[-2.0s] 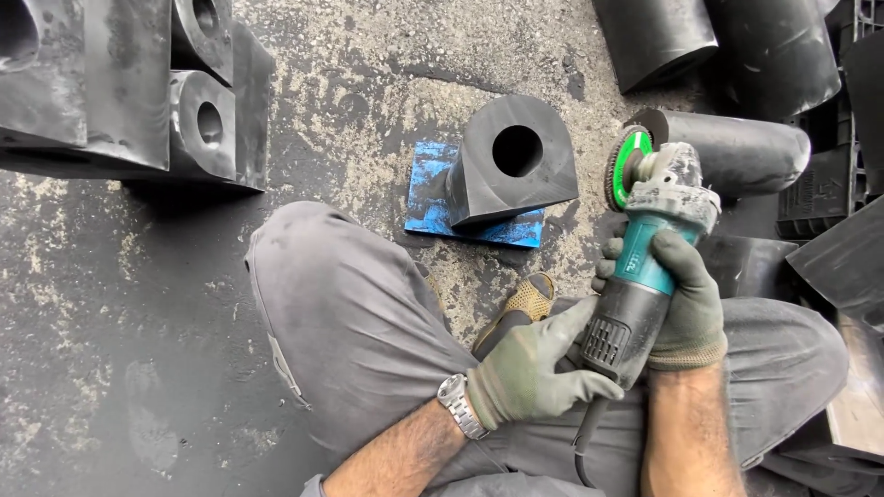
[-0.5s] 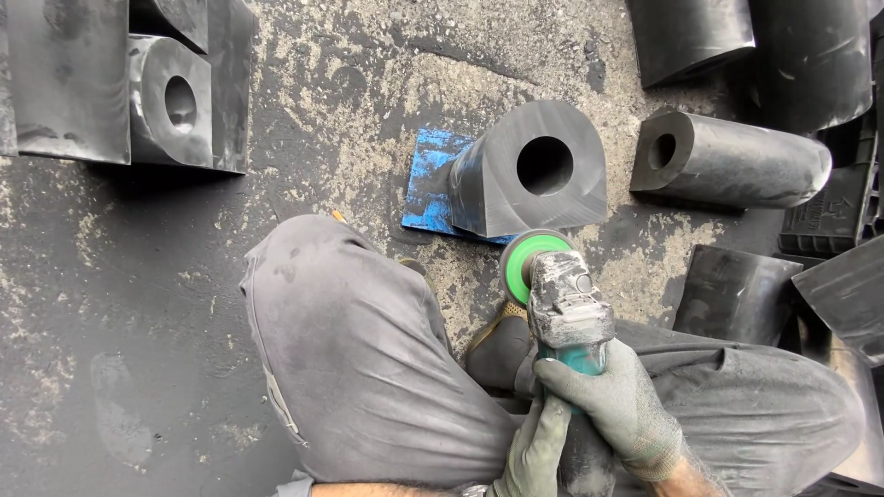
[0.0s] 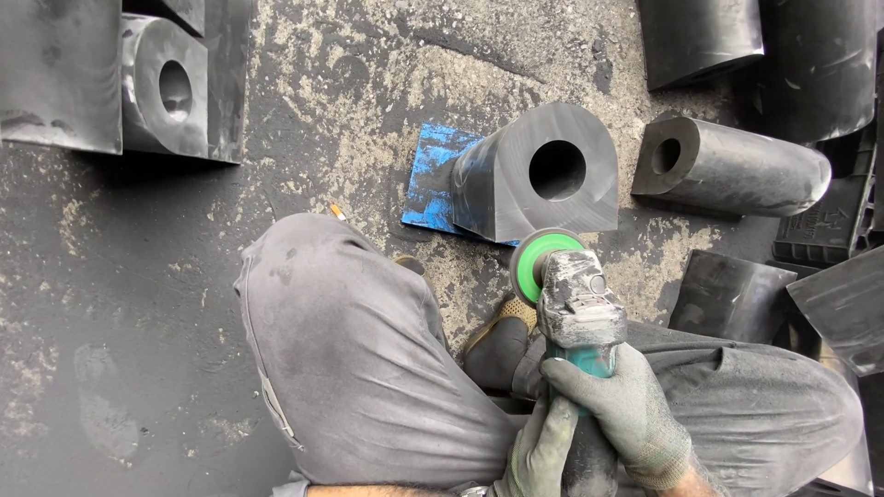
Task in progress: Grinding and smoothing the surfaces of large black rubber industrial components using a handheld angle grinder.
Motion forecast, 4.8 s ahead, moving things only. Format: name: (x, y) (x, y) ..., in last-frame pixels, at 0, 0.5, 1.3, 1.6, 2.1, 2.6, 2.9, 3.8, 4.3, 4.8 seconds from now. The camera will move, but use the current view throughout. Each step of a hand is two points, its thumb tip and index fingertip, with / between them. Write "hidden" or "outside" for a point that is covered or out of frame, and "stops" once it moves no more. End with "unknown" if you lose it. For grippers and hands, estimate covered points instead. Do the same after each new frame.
teal angle grinder with green disc: (580, 345) (577, 345) (655, 350) (664, 351) (645, 357) (616, 379) (590, 351) (598, 347) (591, 340) (609, 332)
black rubber D-shaped block with bore: (546, 177) (546, 177) (546, 177) (546, 177) (553, 171) (553, 200) stops
right hand: (550, 365)/(552, 364) (555, 361)/(554, 359) (638, 369)/(622, 349) (645, 364)/(647, 340) (622, 376)/(629, 350) (589, 401)/(611, 365) (567, 374)/(589, 345) (574, 369)/(594, 345) (568, 360)/(590, 336) (584, 354)/(602, 329)

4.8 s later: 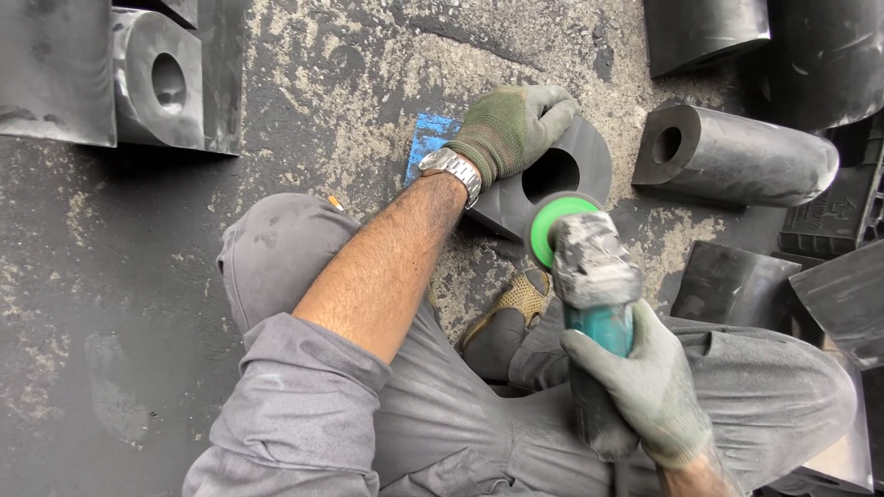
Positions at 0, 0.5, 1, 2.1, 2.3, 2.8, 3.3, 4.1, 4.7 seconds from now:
teal angle grinder with green disc: (597, 315) (594, 307) (606, 318) (593, 328) (630, 316) (621, 328) (619, 332) (623, 326) (612, 342)
left hand: (570, 107)/(565, 100) (568, 102)/(561, 99) (569, 96)/(559, 107) (559, 96)/(551, 102) (560, 94)/(548, 112) (557, 96)/(551, 103) (556, 97)/(550, 104) (556, 97)/(552, 101) (554, 98)/(547, 107)
right hand: (571, 336)/(591, 312) (568, 330)/(588, 302) (576, 337)/(597, 320) (574, 343)/(595, 323) (600, 338)/(614, 322) (593, 351)/(607, 329) (591, 355)/(609, 336) (594, 351)/(617, 329) (584, 360)/(604, 332)

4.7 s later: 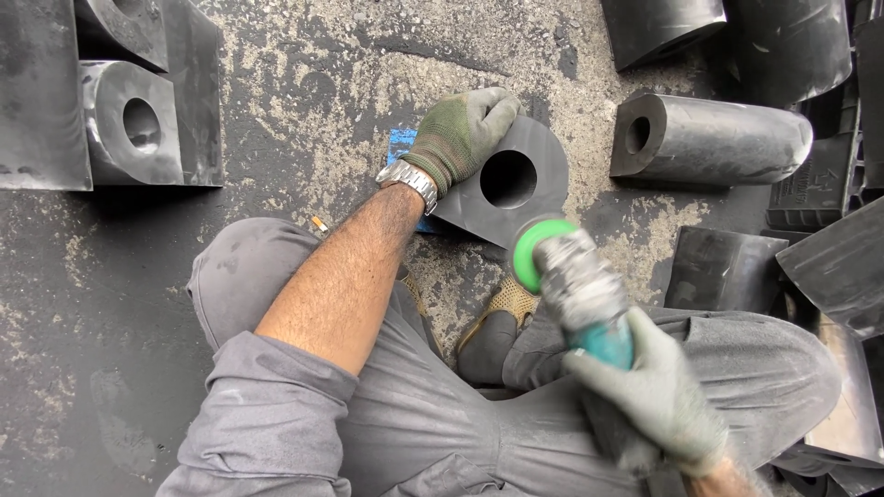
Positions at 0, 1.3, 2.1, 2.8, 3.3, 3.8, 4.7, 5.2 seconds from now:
teal angle grinder with green disc: (594, 334) (594, 343) (547, 351) (592, 325) (606, 317) (602, 322) (562, 348) (531, 359)
left hand: (513, 101)/(511, 110) (488, 149)/(508, 106) (514, 171)/(540, 127) (533, 140)/(532, 125) (539, 123)/(530, 117) (541, 117)/(527, 121) (536, 117)/(522, 122) (538, 108)/(515, 129)
right hand: (567, 354)/(588, 325) (573, 364)/(593, 339) (529, 372)/(551, 328) (561, 351)/(583, 328) (576, 341)/(594, 325) (571, 348)/(589, 328) (541, 375)/(558, 334) (512, 380)/(529, 327)

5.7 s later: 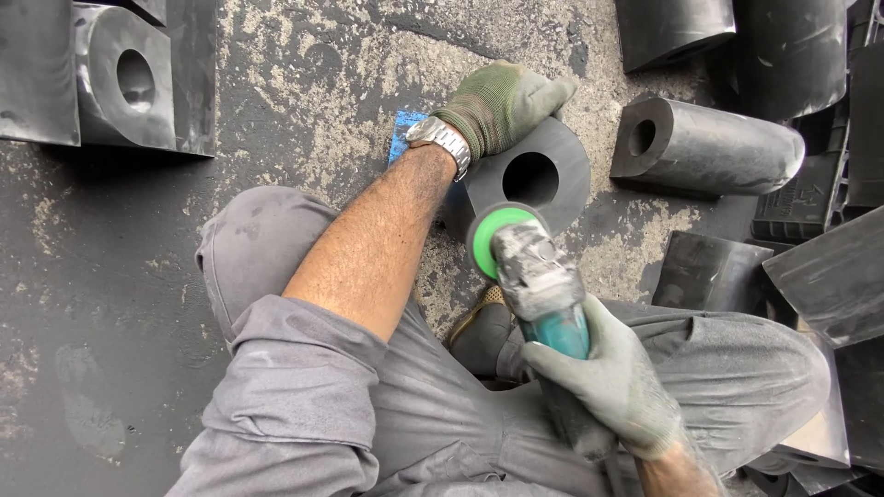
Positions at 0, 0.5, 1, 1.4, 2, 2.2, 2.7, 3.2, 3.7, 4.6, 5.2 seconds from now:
teal angle grinder with green disc: (550, 320) (578, 346) (610, 323) (646, 290) (623, 323) (593, 343) (551, 335) (551, 322) (568, 314) (605, 310) (612, 290)
black rubber D-shaped block with bore: (524, 182) (529, 182) (525, 180) (520, 177) (527, 164) (526, 162) (525, 166) stops
left hand: (571, 92)/(548, 115) (575, 83)/(540, 120) (571, 83)/(536, 118) (566, 77)/(543, 106) (514, 159)/(492, 97) (517, 141)/(554, 66) (529, 148)/(572, 49) (525, 153)/(553, 71) (523, 153)/(553, 70) (531, 134)/(561, 73) (528, 133)/(561, 64)
right hand: (534, 345)/(548, 302) (555, 366)/(572, 327) (582, 341)/(597, 321) (623, 313)/(628, 291) (608, 347)/(614, 313) (575, 372)/(582, 331) (531, 362)/(546, 330) (534, 348)/(547, 311) (547, 337)/(559, 310) (584, 330)/(588, 308) (590, 313)/(595, 293)

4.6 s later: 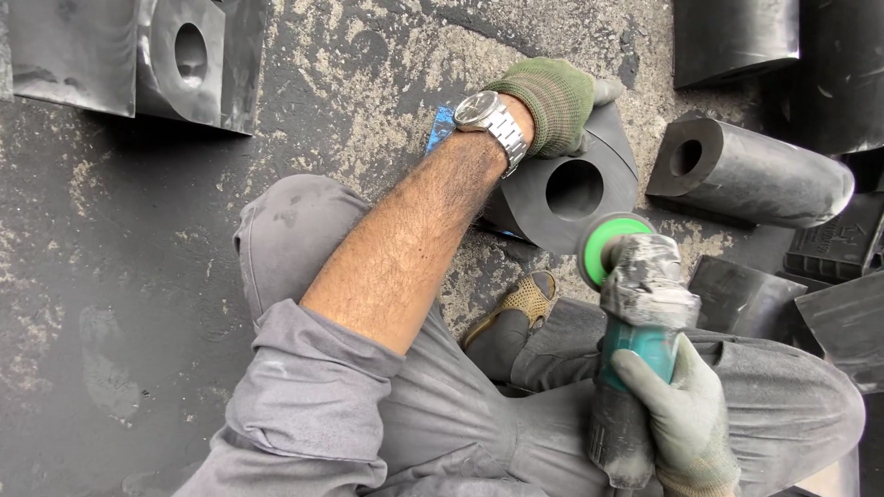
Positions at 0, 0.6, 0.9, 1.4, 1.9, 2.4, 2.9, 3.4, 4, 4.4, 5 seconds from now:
teal angle grinder with green disc: (638, 337) (648, 317) (599, 351) (614, 356) (614, 353) (607, 357) (598, 363) (589, 359) (583, 348) (605, 337) (598, 340)
right hand: (616, 354)/(619, 332) (624, 338)/(628, 318) (585, 372)/(592, 336) (602, 372)/(610, 338) (603, 371)/(607, 329) (598, 376)/(603, 335) (591, 385)/(597, 339) (583, 384)/(586, 337) (572, 375)/(579, 333) (583, 360)/(595, 326) (587, 366)/(597, 335)

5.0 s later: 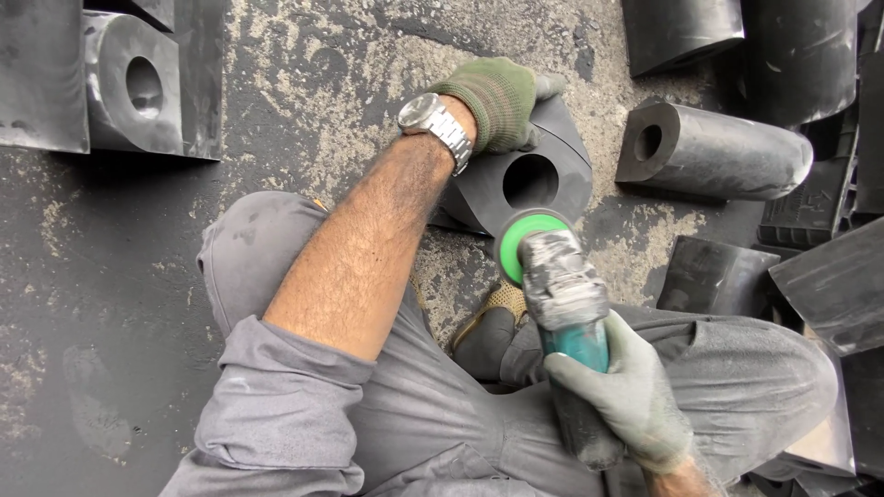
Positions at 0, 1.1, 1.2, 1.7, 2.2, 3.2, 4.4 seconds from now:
teal angle grinder with green disc: (570, 329) (662, 332) (642, 351) (615, 352) (599, 348) (581, 358) (580, 331)
black rubber D-shaped block with bore: (525, 177) (519, 178) (512, 179) (512, 205) (507, 198) stops
left hand: (532, 144)/(556, 87) (512, 139)/(515, 103) (508, 151)/(526, 108) (513, 193)/(530, 153) (507, 180)/(542, 120) (510, 178)/(529, 118) (510, 169)/(532, 117)
right hand: (560, 355)/(570, 324) (666, 346)/(634, 318) (649, 362)/(620, 332) (603, 369)/(603, 344) (586, 366)/(590, 341) (569, 374)/(575, 339) (565, 355)/(567, 320)

